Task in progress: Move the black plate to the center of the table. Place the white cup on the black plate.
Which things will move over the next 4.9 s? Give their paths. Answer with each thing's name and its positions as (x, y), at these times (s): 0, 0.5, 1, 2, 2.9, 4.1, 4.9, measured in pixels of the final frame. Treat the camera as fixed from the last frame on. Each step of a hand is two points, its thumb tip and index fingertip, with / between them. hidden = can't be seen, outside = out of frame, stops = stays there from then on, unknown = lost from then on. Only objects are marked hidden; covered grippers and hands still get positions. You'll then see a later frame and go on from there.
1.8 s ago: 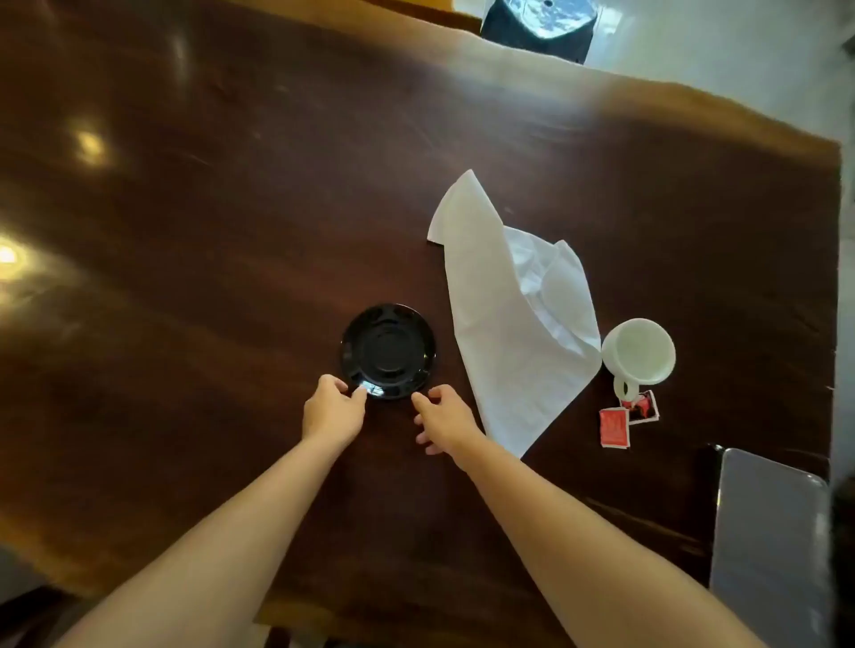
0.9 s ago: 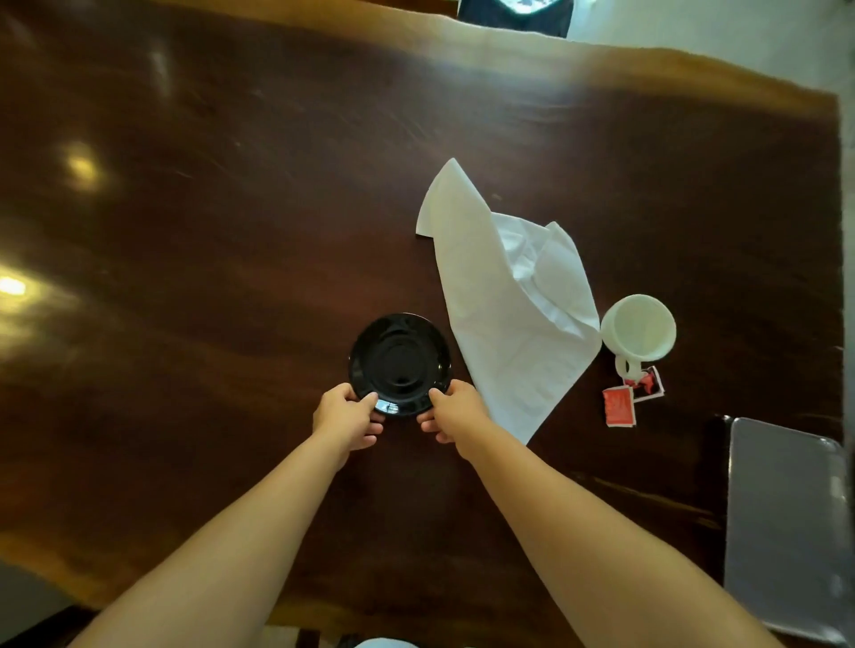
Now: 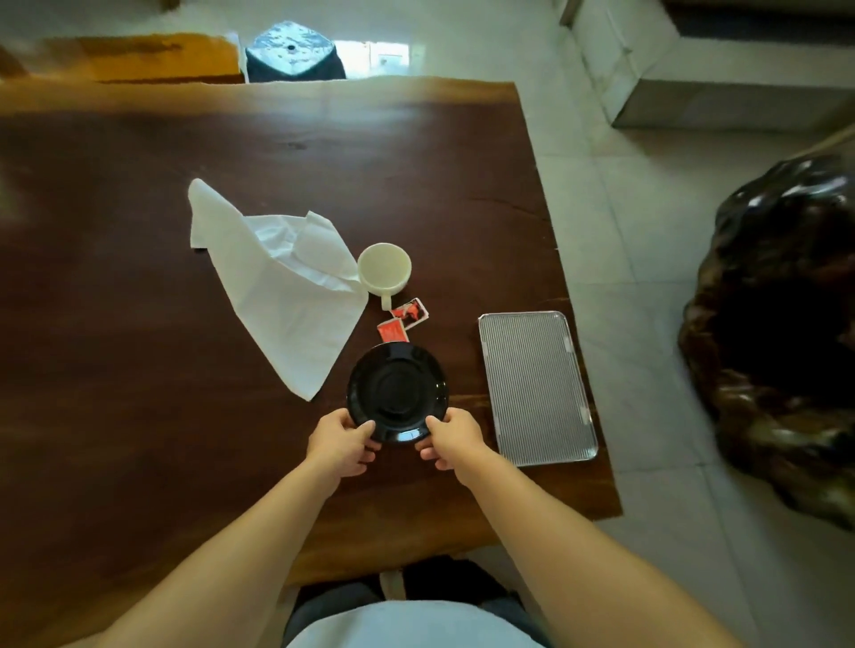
black plate: (397, 391) (435, 405) (442, 406) stops
white cup: (383, 270) (383, 270) (383, 270) (383, 270) (383, 270) (385, 268) (448, 352)
left hand: (370, 420)/(370, 425) (411, 433)/(408, 441) (420, 430)/(420, 439) (424, 426)/(416, 431) (396, 329)/(393, 322) (378, 290)/(374, 249) (444, 380)/(432, 326)
right hand: (431, 418)/(431, 420) (467, 429)/(470, 429) (473, 430)/(475, 430) (474, 428)/(473, 435) (446, 329)/(448, 323) (382, 288)/(399, 254) (444, 382)/(453, 335)

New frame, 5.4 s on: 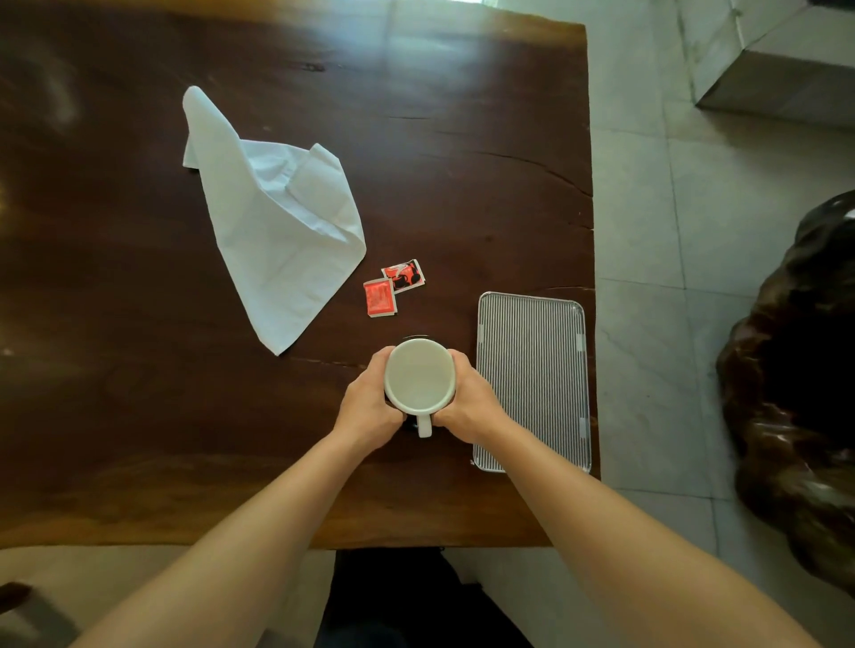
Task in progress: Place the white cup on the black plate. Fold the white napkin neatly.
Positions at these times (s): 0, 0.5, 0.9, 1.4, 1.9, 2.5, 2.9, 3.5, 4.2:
white cloth napkin: (275, 224) (275, 224) (275, 224) (275, 224) (275, 224) (275, 224) (278, 223) (243, 185) (180, 77)
left hand: (409, 409)/(404, 349) (404, 412)/(408, 347) (399, 412)/(397, 341) (374, 408)/(377, 375) (315, 364)/(327, 355) (296, 237)/(303, 242) (325, 224)/(341, 212) (257, 127)/(271, 131) outside
right hand: (417, 413)/(434, 353) (415, 415)/(438, 360) (418, 416)/(444, 359) (488, 409)/(476, 379) (442, 343)/(431, 346) (350, 241)/(357, 240) (354, 235)/(357, 237) (304, 190)/(300, 189) outside

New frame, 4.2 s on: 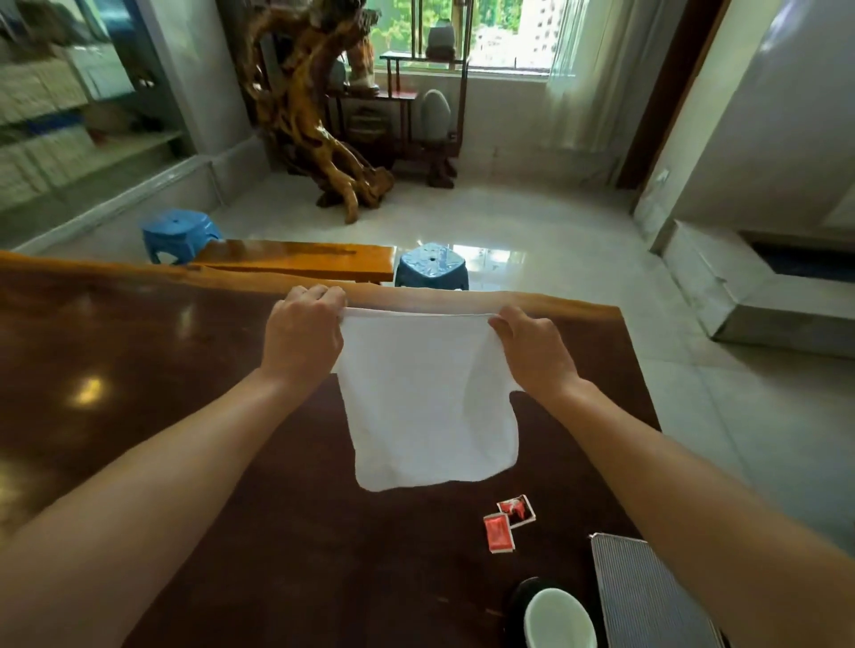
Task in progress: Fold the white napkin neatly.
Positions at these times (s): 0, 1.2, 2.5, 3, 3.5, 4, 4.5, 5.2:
white cloth napkin: (427, 397) (399, 416) (401, 478) (399, 474) (391, 465) stops
left hand: (341, 303)/(339, 306) (262, 436)/(272, 434) (307, 436)/(308, 444) (311, 428)/(311, 440) (354, 453)/(344, 438) (335, 477)/(328, 450) (337, 472)/(327, 447) (388, 553)/(381, 524)
right hand: (495, 317)/(500, 317) (529, 437)/(514, 446) (492, 425)/(488, 436) (489, 424)/(490, 436) (433, 441)/(443, 427) (393, 491)/(405, 459) (463, 473)/(488, 451) (473, 463)/(468, 464)

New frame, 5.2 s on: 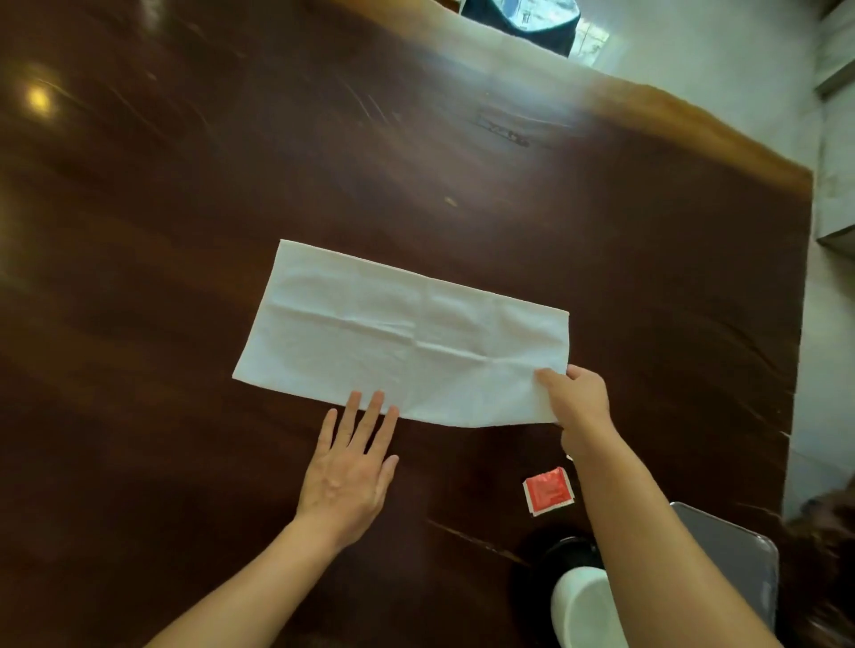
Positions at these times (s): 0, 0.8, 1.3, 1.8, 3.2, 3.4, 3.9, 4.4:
white cloth napkin: (412, 343) (328, 314) (323, 326) (320, 329) (341, 335) (339, 334) (331, 332) (331, 332)
right hand: (542, 375)/(534, 375) (263, 293)/(262, 300) (264, 314)/(269, 327) (325, 326)/(321, 326) (292, 266)/(299, 256) (288, 261)/(290, 263) (267, 263)/(255, 254) (259, 269)/(251, 261)

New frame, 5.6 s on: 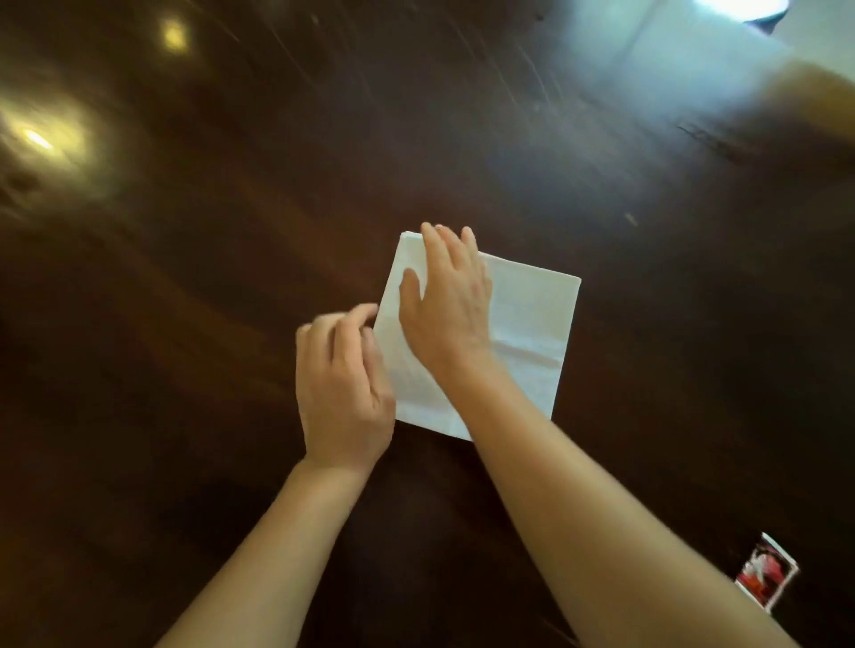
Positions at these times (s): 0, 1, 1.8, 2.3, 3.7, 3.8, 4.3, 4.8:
white cloth napkin: (478, 337) (465, 348) (526, 381) (520, 382) (516, 381) (513, 379) (520, 396) (552, 454)
left hand: (364, 324)/(367, 305) (426, 271)/(435, 240) (427, 389)/(451, 388) (487, 379)/(499, 323) (489, 369)/(483, 312) (479, 367)/(471, 309) (479, 397)/(451, 334) (554, 621)/(508, 522)
right hand: (414, 268)/(431, 225) (576, 303)/(566, 291) (614, 458)/(595, 444) (486, 380)/(508, 329) (516, 374)/(547, 327) (533, 378)/(564, 332) (587, 395)/(601, 343) (594, 367)/(612, 319)

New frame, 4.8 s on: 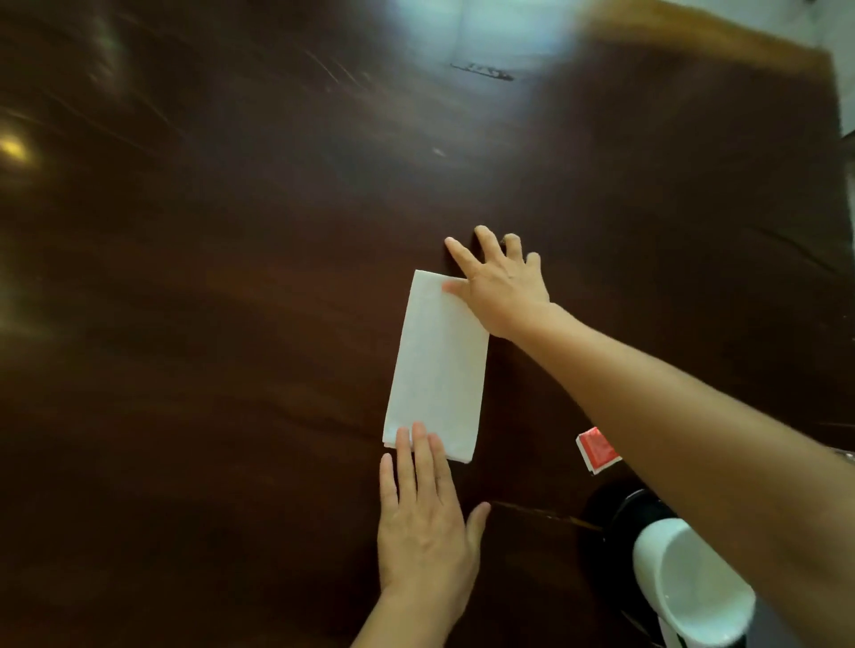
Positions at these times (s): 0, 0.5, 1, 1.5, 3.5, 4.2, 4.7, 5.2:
white cloth napkin: (440, 365) (438, 373) (435, 406) (432, 417) (437, 416) (442, 479) outside outside
left hand: (482, 494)/(423, 435) (447, 511)/(438, 450) (450, 506)/(439, 445) (406, 501)/(408, 471) (437, 406)/(427, 354) (450, 487)/(389, 423) outside outside
right hand: (452, 283)/(453, 239) (462, 316)/(474, 294) (470, 370)/(454, 362) (445, 453)/(437, 449) (441, 415)/(463, 365) (475, 489)/(476, 471) outside outside

